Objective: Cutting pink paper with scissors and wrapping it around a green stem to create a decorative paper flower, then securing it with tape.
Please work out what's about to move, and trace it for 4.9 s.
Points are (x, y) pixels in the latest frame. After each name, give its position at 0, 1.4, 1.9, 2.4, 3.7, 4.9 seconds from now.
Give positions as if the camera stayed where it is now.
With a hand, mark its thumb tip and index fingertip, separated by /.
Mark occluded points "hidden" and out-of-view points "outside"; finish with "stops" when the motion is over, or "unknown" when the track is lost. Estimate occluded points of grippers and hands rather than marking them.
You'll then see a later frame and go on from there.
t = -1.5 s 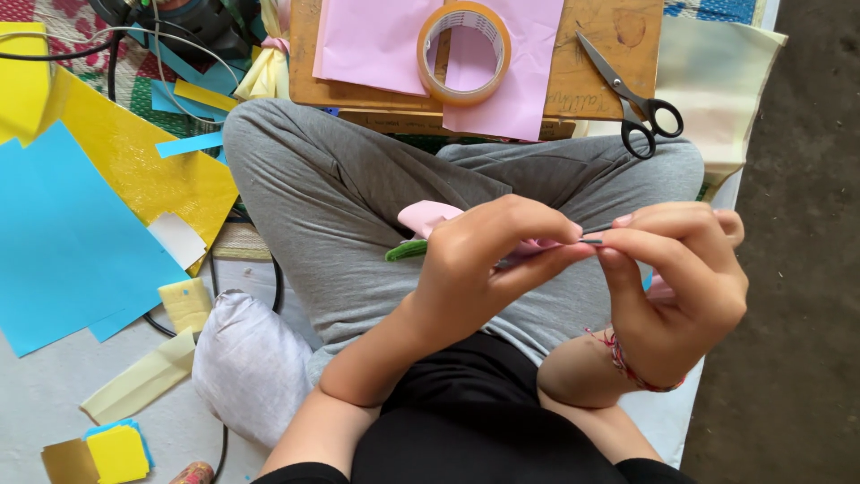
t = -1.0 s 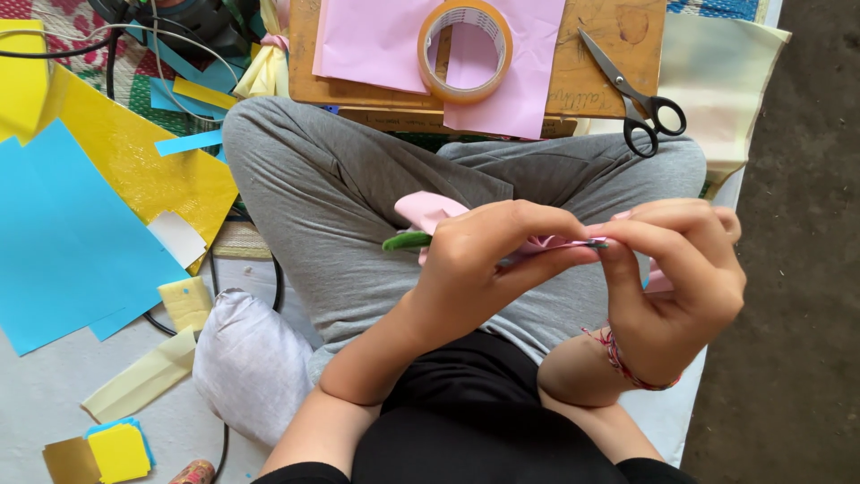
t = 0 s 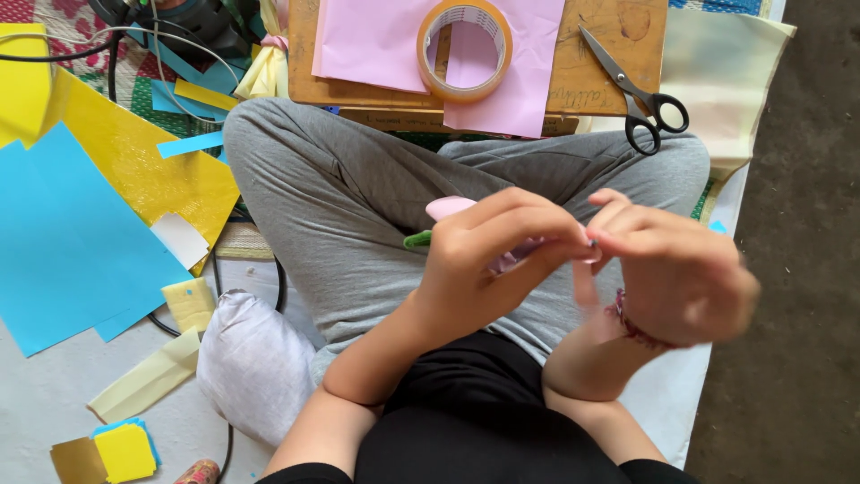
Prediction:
pink paper-wrapped flower bouquet: (500, 245) (481, 218) (477, 235) (483, 220) (585, 243) (537, 219)
narrow pink paper strip: (586, 289) (555, 351) (535, 349) (485, 290) (435, 280) (614, 132)
left hand: (574, 251)/(577, 234) (589, 293)/(599, 280) (598, 292)/(619, 266) (607, 265)/(619, 252) (619, 242)/(610, 221) (633, 189)/(620, 193)
right hand: (716, 260)/(604, 243) (608, 285)/(617, 288) (617, 257)/(640, 262) (624, 239)/(645, 245) (614, 238)/(629, 237) (599, 241)/(602, 265)

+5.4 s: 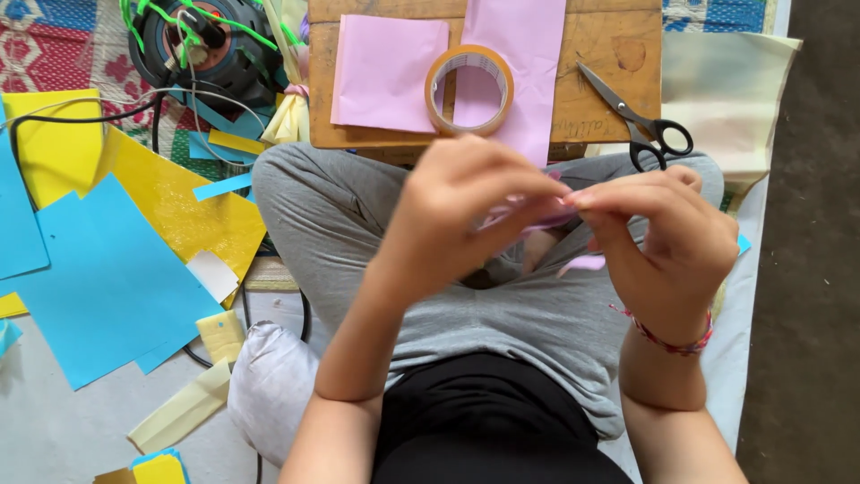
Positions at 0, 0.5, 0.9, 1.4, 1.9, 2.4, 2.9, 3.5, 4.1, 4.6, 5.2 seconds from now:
pink paper-wrapped flower bouquet: (527, 215) (553, 224) (541, 246) (556, 247) (575, 236) (589, 236) (586, 230) (589, 245) (590, 240) (590, 241) (570, 249)
narrow pink paper strip: (578, 255) (588, 255) (589, 261) hidden hidden hidden hidden (619, 296) hidden hidden (603, 238)
left hand: (551, 206)/(560, 184) (569, 210)/(592, 192) (574, 208)/(588, 195) (560, 230)/(570, 224) (546, 230)/(571, 211) (559, 228)/(575, 211) (561, 210)/(576, 190) (560, 208)/(575, 189) (568, 216)/(584, 193) (563, 203)/(580, 184) (570, 211)/(586, 198)
right hand: (583, 206)/(586, 202) (587, 198)/(596, 196) (590, 201)/(700, 203) (586, 222)/(621, 195) (599, 203)/(665, 184) (604, 197)/(667, 173) (599, 193)/(659, 195) (601, 185)/(679, 176) (600, 180)/(666, 174) (612, 183)/(677, 185) (597, 200)/(610, 196)

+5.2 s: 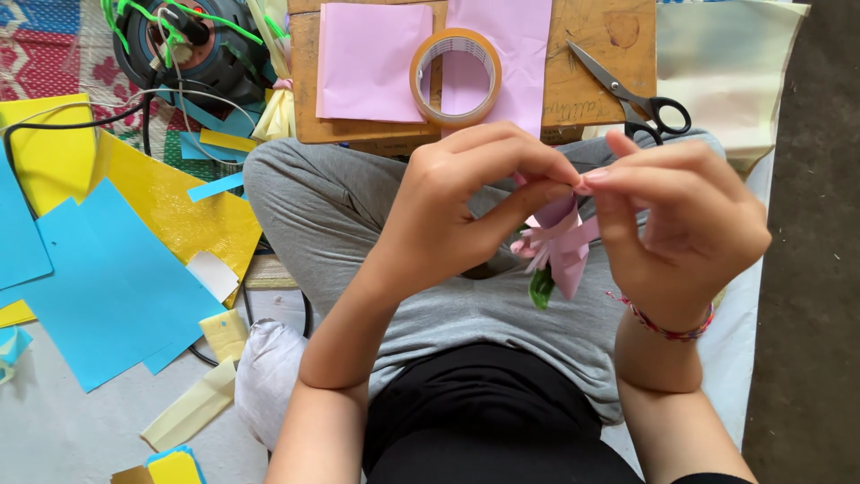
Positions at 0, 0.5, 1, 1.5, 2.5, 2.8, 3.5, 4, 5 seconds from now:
pink paper-wrapped flower bouquet: (558, 235) (557, 236) (549, 239) (529, 223) (580, 238) (571, 243) (547, 240) (540, 237) (630, 232)
narrow pink paper strip: (591, 222) (620, 208) (625, 192) (603, 205) (710, 248) (683, 261) (670, 263) (665, 267) (712, 277)
left hand: (554, 196)/(568, 181) (563, 196)/(571, 179) (559, 196)/(568, 180) (545, 182)/(551, 171) (699, 241)/(698, 224) (678, 240)/(670, 240) (667, 235)/(661, 228) (663, 234)/(655, 229) (680, 218)/(701, 208)
right hand: (586, 182)/(597, 178) (564, 197)/(623, 169) (578, 191)/(590, 175) (561, 194)/(568, 186) (698, 236)/(702, 238) (676, 242)/(678, 247) (666, 241)/(664, 244) (659, 241)/(657, 246) (668, 242)/(677, 240)

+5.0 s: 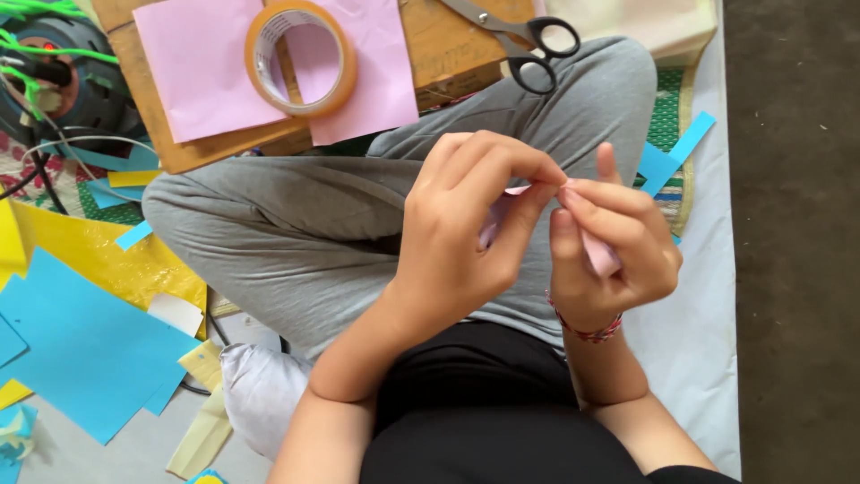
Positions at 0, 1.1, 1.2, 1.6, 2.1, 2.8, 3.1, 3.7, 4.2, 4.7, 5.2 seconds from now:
pink paper-wrapped flower bouquet: (500, 215) (418, 269) (421, 268) (426, 260) (436, 275) (438, 277) (447, 283) (420, 296) (407, 284) (424, 273) (397, 262)
narrow pink paper strip: (599, 251) (503, 302) (506, 301) (498, 308) (531, 223) (536, 244) (532, 248) (489, 241) (327, 166) (306, 190) (393, 195)
left hand: (545, 191)/(554, 182) (548, 238)/(551, 223) (550, 238)/(553, 221) (543, 243)/(551, 235) (538, 233)/(544, 214) (519, 241)/(557, 208) (515, 231)/(548, 211) (527, 224)/(529, 217) (515, 215)/(511, 203) (483, 202)/(482, 197) (439, 191)/(449, 175)
right hand: (560, 206)/(567, 204) (549, 232)/(580, 214) (547, 232)/(574, 203) (543, 234)/(563, 220) (546, 214)/(575, 214) (559, 227)/(602, 185) (554, 220)/(578, 208) (545, 224)/(616, 175) (528, 219)/(588, 176) (527, 214)/(568, 190) (521, 218)/(535, 211)

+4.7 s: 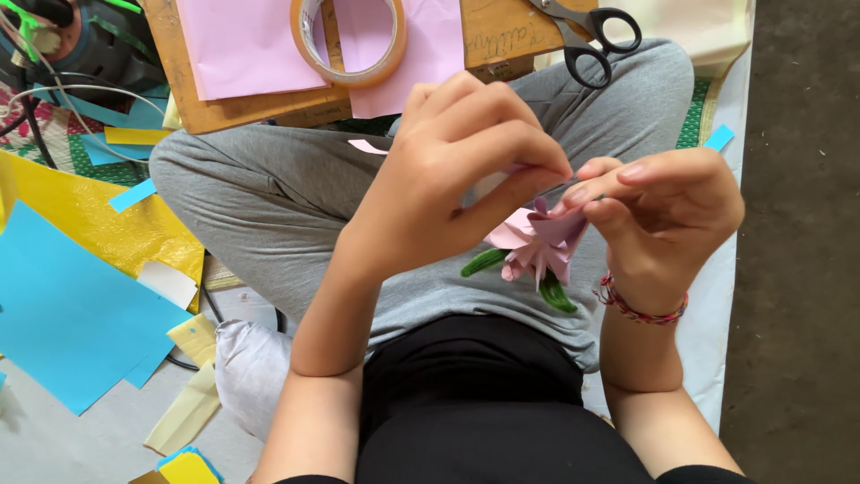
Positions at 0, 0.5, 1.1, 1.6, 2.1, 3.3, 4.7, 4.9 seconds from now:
pink paper-wrapped flower bouquet: (542, 239) (524, 221) (560, 246) (608, 63) outside (308, 10) stops
narrow pink paper strip: (370, 147) (460, 163) (59, 22) (96, 79) (277, 168) (449, 220) (465, 130) (465, 126)
left hand: (558, 180)/(563, 174) (510, 164)/(529, 147) (187, 84)/(173, 61) (225, 171)/(233, 163) (340, 232)/(343, 223) (413, 263)/(414, 210) (409, 153)/(422, 146) (412, 149)/(431, 148)
right hand: (584, 201)/(633, 180) (576, 205)/(596, 198) (758, 308)/(806, 273) (821, 269)/(844, 246) (708, 91)/(694, 74) (437, 240)/(404, 215) (444, 139)/(445, 141) (446, 139)/(448, 139)

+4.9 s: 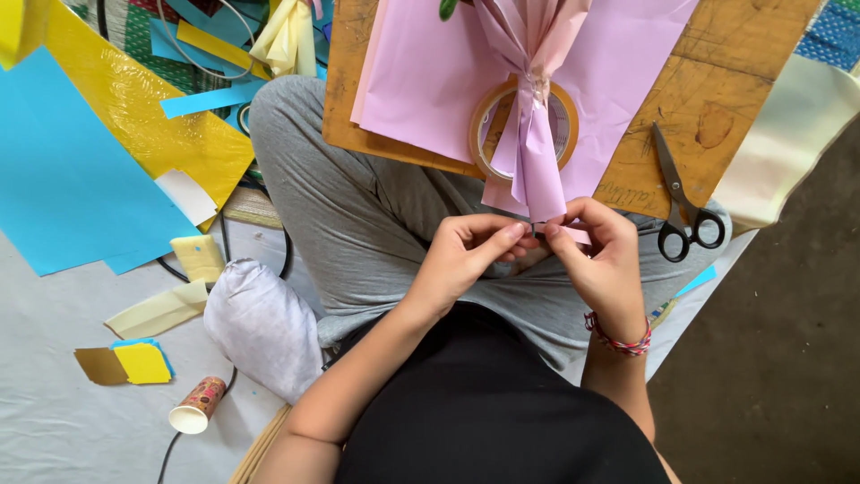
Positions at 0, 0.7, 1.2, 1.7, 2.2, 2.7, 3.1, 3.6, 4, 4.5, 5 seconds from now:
narrow pink paper strip: (571, 234) (572, 236) (572, 239) (572, 237) (568, 240) (531, 246) (527, 243) (531, 241) (534, 241) (547, 237) (530, 275)

